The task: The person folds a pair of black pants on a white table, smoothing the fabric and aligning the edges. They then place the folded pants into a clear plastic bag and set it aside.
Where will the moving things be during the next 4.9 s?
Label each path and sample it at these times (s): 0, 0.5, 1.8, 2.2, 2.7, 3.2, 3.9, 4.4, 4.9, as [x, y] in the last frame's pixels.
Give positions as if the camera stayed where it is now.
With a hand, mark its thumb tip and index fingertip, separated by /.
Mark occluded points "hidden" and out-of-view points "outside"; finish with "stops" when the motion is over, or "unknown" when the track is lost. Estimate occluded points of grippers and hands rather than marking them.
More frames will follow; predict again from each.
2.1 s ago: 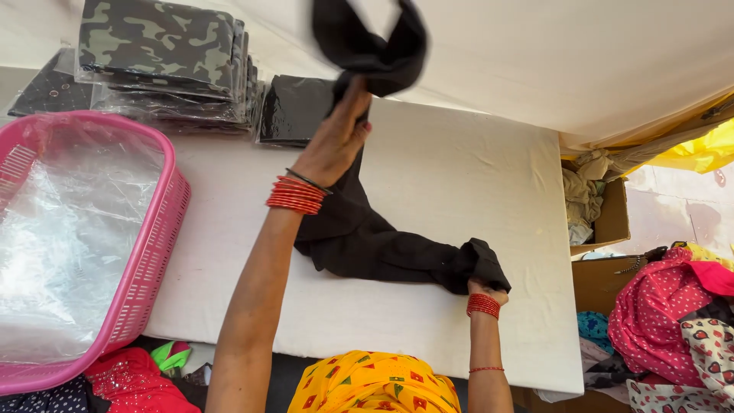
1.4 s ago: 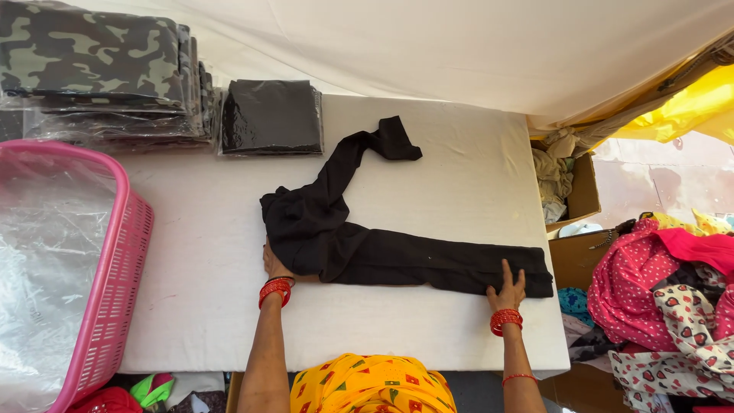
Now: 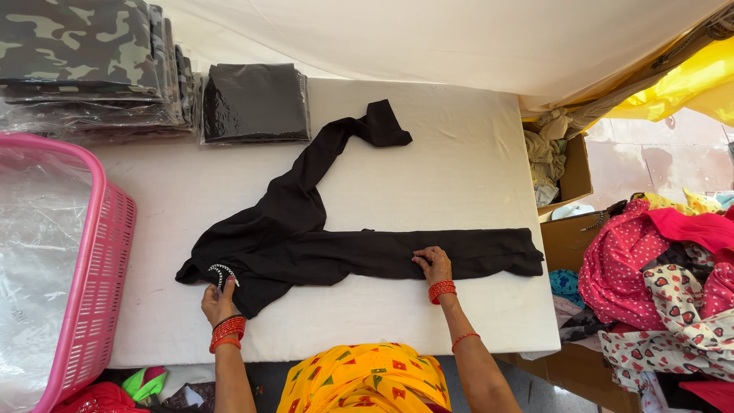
black pants: [315, 250] [304, 253] [308, 240] [292, 141] [317, 239] [318, 242] [325, 253] [325, 260] [330, 272]
left hand: [228, 278]/[223, 279] [173, 279]/[167, 281] [151, 241]/[149, 247] [61, 138]/[24, 114] [156, 311]/[158, 302] [180, 312]/[169, 312] [190, 316]/[173, 320] [170, 328]/[161, 329] [187, 343]/[174, 347]
right hand: [414, 259]/[416, 253] [582, 334]/[579, 331] [542, 205]/[544, 206] [561, 137]/[555, 135] [510, 227]/[505, 228] [501, 245]/[518, 237] [513, 268]/[525, 267] [523, 274]/[534, 271] [531, 283]/[542, 280]

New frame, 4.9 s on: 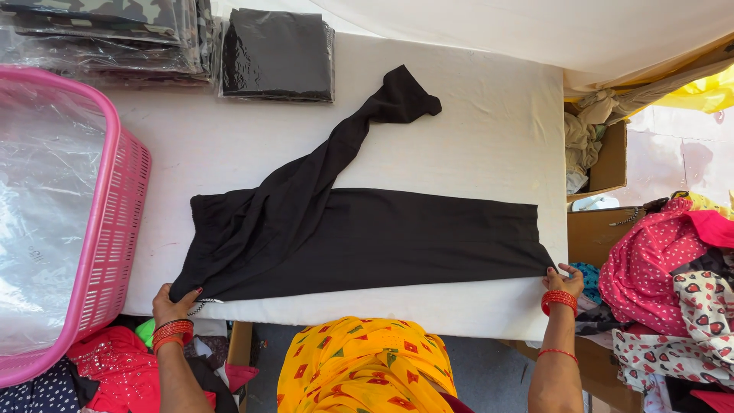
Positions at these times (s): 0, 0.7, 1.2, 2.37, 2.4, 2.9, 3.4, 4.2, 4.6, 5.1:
black pants: [344, 235] [340, 227] [348, 224] [353, 223] [352, 223] [349, 234] [342, 228] [360, 245] [356, 245] [355, 241]
left hand: [198, 291]/[186, 293] [365, 245]/[362, 223] [343, 222]/[341, 205] [358, 246]/[348, 222] [353, 245]/[341, 221] [343, 247]/[330, 227] [348, 247]/[337, 226] [329, 196]/[329, 197] [262, 194]/[253, 185] [241, 186]/[241, 184]
right hand: [548, 267]/[560, 265] [384, 259]/[392, 230] [515, 211]/[528, 193] [509, 234]/[530, 219] [519, 238]/[540, 223] [448, 170]/[458, 142] [350, 121]/[339, 102] [388, 206]/[394, 189] [413, 216]/[424, 195] [413, 215]/[423, 194]

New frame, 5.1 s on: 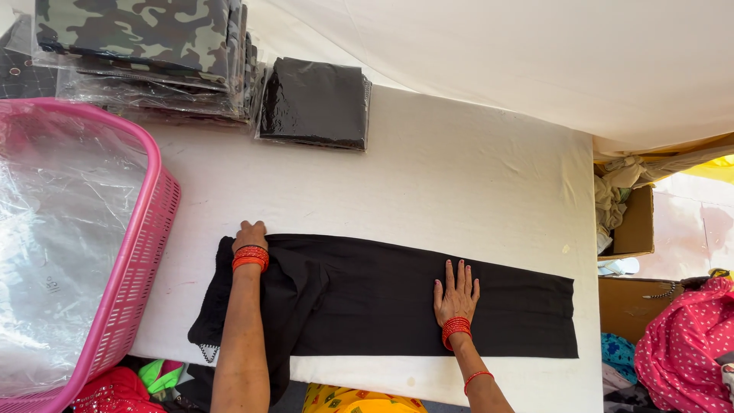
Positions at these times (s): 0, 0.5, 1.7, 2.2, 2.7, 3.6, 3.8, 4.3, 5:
left hand: [261, 235]/[261, 232] [259, 229]/[256, 225] [270, 227]/[265, 215] [365, 277]/[359, 252] [365, 272]/[359, 250] [390, 290]/[386, 265] [415, 329]/[409, 299] [380, 343]/[366, 313] [333, 356]/[323, 328]
right hand: [437, 281]/[449, 260] [437, 282]/[449, 261] [388, 247]/[392, 231] [360, 286]/[366, 256] [375, 290]/[387, 263] [531, 284]/[566, 279] [430, 325]/[442, 298] [551, 323]/[582, 321] [548, 339]/[582, 334]

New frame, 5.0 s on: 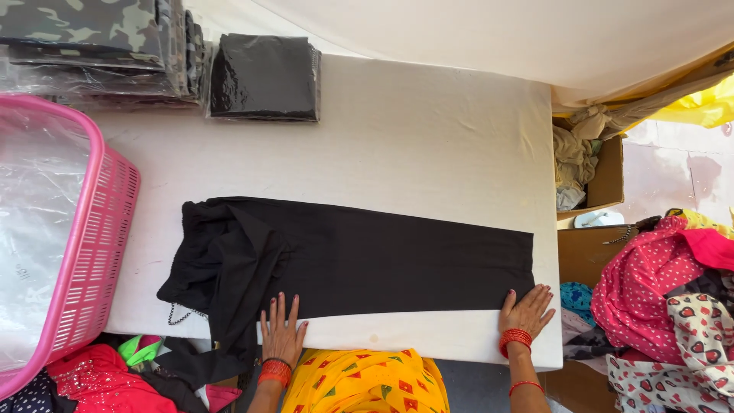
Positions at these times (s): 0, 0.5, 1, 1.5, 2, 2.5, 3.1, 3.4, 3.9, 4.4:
left hand: [303, 320]/[291, 295] [232, 361]/[210, 338] [234, 328]/[230, 323] [295, 280]/[299, 266] [233, 302]/[226, 276] [222, 302]/[218, 281] [187, 279]/[165, 281] [174, 293]/[168, 293] [202, 302]/[190, 289] [220, 284]/[215, 273]
right hand: [511, 288]/[544, 280] [487, 291]/[518, 283] [411, 278]/[422, 261] [400, 283]/[386, 280] [371, 286]/[362, 282] [502, 274]/[513, 278] [515, 240]/[516, 235] [547, 255]/[549, 248] [533, 244]/[540, 235] [573, 171]/[588, 154]

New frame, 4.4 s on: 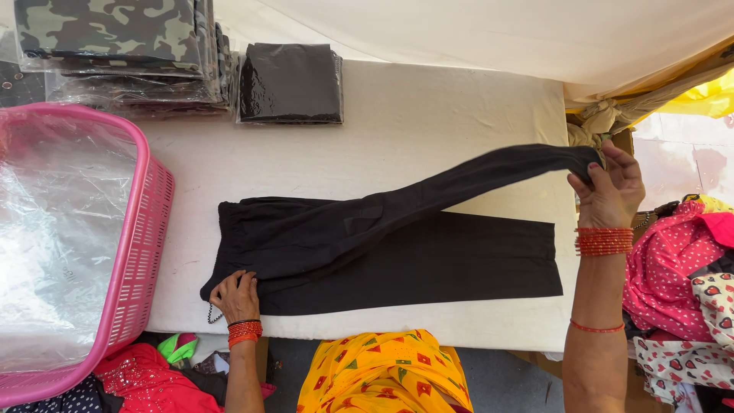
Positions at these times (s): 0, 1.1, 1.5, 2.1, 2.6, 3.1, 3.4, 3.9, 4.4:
black pants: [384, 247] [382, 252] [378, 253] [378, 254] [381, 255] [381, 259] [380, 260] [378, 264] [385, 257]
left hand: [255, 281]/[251, 270] [269, 290]/[265, 279] [261, 292]/[262, 286] [241, 292]/[240, 293] [243, 329]/[241, 325] [245, 329]/[250, 314] [239, 329]/[245, 317] [240, 327]/[244, 316] [310, 266]/[307, 251]
right hand: [593, 163]/[608, 148] [562, 184]/[568, 174] [558, 194]/[565, 185] [557, 200]/[562, 190] [573, 239]/[572, 229] [547, 266]/[565, 259] [554, 272]/[571, 262] [549, 286]/[565, 279] [409, 273]/[418, 246]

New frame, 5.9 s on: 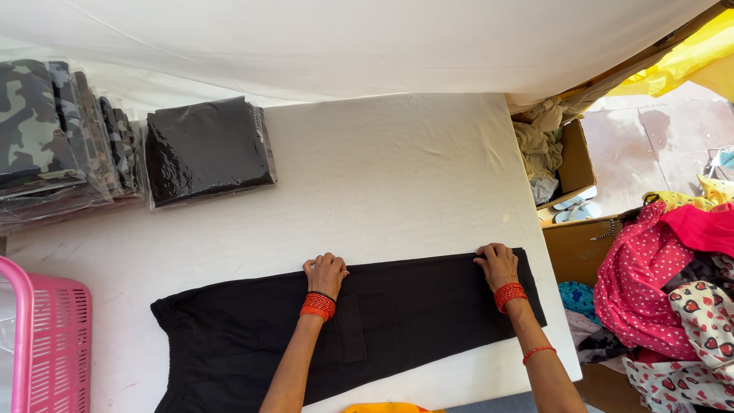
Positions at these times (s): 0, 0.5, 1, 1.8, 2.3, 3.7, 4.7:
black pants: [347, 327] [345, 325] [345, 329] [343, 324] [347, 327] [353, 323] [325, 262]
left hand: [347, 270]/[343, 270] [342, 262]/[339, 260] [364, 324]/[351, 294] [343, 325]/[329, 298] [247, 371]/[210, 361] [206, 300]/[199, 286] [108, 272]/[97, 271]
right hand: [477, 258]/[479, 251] [474, 258]/[478, 253] [394, 315]/[401, 282] [361, 330]/[374, 296] [513, 303]/[539, 287] [497, 269]/[500, 242] [528, 214]/[532, 211]

